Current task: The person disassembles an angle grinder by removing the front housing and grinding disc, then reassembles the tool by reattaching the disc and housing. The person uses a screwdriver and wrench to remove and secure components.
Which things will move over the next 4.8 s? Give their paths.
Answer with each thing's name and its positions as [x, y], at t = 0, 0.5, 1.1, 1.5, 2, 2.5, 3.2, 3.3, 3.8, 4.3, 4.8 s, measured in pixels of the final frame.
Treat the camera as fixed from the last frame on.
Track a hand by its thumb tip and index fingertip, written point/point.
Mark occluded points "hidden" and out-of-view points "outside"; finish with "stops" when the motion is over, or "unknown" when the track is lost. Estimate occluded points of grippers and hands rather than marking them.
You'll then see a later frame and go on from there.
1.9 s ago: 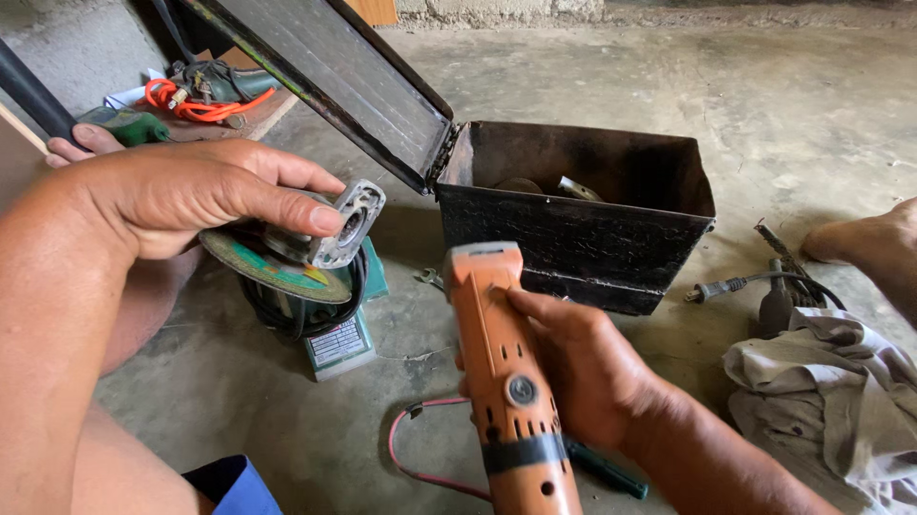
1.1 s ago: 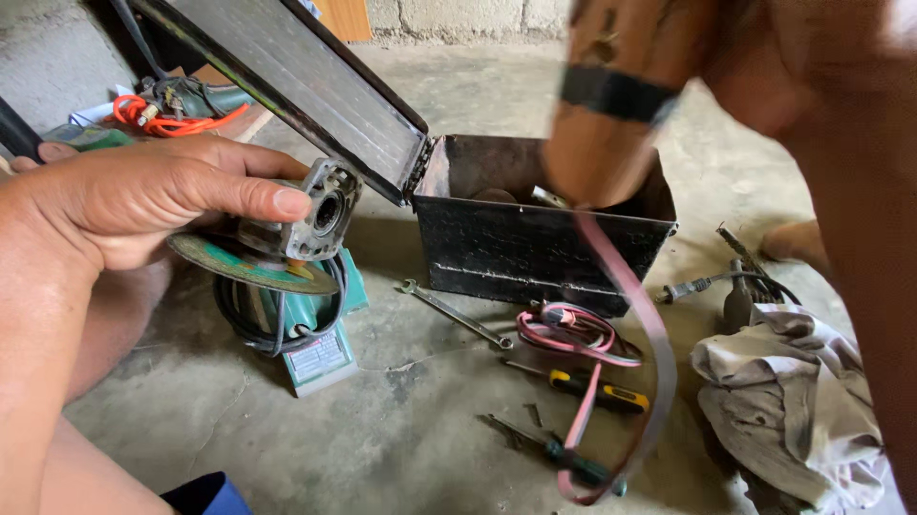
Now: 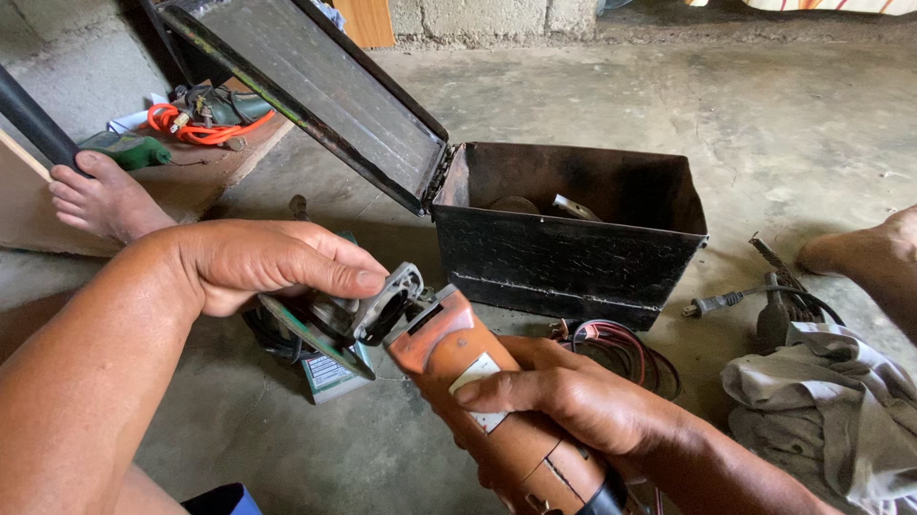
orange angle grinder body: [494, 408] [487, 418] [490, 446] [501, 441] [487, 448] [482, 426] [506, 380] [507, 391] [507, 433] [517, 417] [528, 426]
metal gear housing with grinding disc: [351, 315] [350, 342] [360, 360] [368, 361] [372, 357] [404, 306] [468, 226] [471, 239] [465, 291] [466, 276] [472, 285]
left hand: [374, 280]/[390, 300] [394, 318]/[406, 331] [396, 366]/[411, 367] [403, 369]/[424, 345] [401, 364]/[420, 364] [436, 272]/[435, 252] [468, 235]/[527, 282] [474, 248]/[524, 293] [476, 300]/[517, 344] [409, 252]/[435, 308] [422, 284]/[431, 319]
right hand: [473, 389]/[450, 391] [460, 406]/[438, 418] [465, 453]/[443, 405] [475, 440]/[456, 408] [461, 441]/[453, 339] [462, 413]/[440, 320] [475, 331]/[515, 241] [474, 350]/[514, 259] [467, 400]/[514, 314] [492, 371]/[521, 304] [490, 379]/[511, 312]

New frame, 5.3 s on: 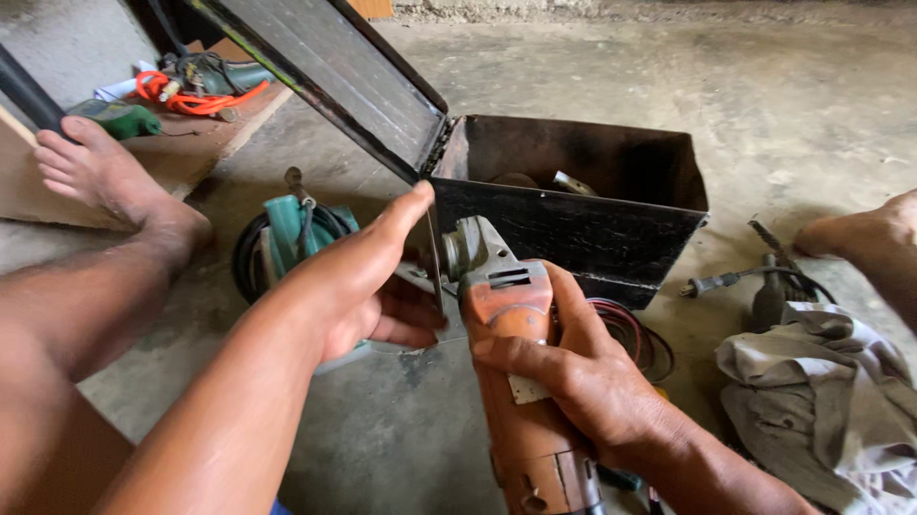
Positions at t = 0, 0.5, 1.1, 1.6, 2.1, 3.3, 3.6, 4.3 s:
orange angle grinder body: [527, 393] [521, 392] [522, 388] [522, 386] [518, 385] [509, 381] [484, 409] [498, 400]
metal gear housing with grinding disc: [467, 250] [459, 248] [462, 247] [462, 243] [453, 241] [458, 220] [441, 263] [460, 239]
left hand: [427, 190]/[459, 260] [434, 208]/[421, 232] [446, 236]/[434, 202] [395, 182]/[384, 180] [416, 158]/[420, 224] [421, 265]/[492, 282] [427, 281]/[489, 317] [455, 266]/[512, 293]
right hand: [483, 346]/[503, 274] [488, 344]/[509, 276] [499, 373]/[489, 303] [487, 340]/[502, 283] [485, 344]/[497, 271] [469, 338]/[506, 239] [444, 379]/[493, 292] [493, 293]/[485, 280]

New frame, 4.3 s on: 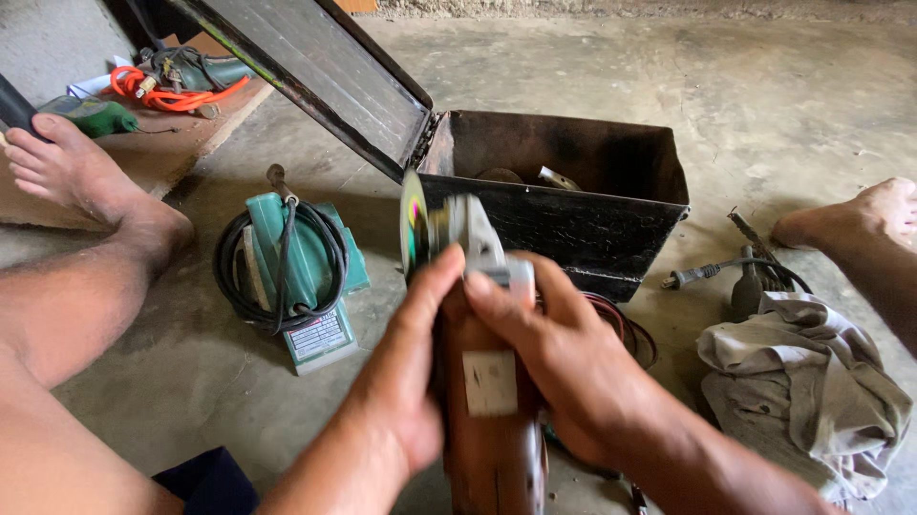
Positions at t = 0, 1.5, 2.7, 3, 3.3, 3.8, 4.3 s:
orange angle grinder body: [490, 393] [437, 260] [437, 229] [411, 208] [396, 215] [419, 233] [425, 239]
metal gear housing with grinding disc: [450, 233] [379, 72] [392, 70] [346, 42] [326, 43] [361, 51] [374, 56]
small dark screw: hidden hidden [510, 415] [510, 415] [503, 372] [485, 273] [450, 80]
left hand: [446, 260]/[503, 287] [333, 132]/[459, 135] [484, 194]/[438, 134] [448, 195]/[393, 112] [435, 192]/[378, 110] [460, 212]/[400, 131] [488, 194]/[413, 98]
right hand: [483, 287]/[475, 275] [396, 216]/[455, 160] [429, 191]/[461, 113] [517, 257]/[513, 257] [515, 430]/[520, 414] [547, 138]/[537, 130] [484, 61]/[474, 45]

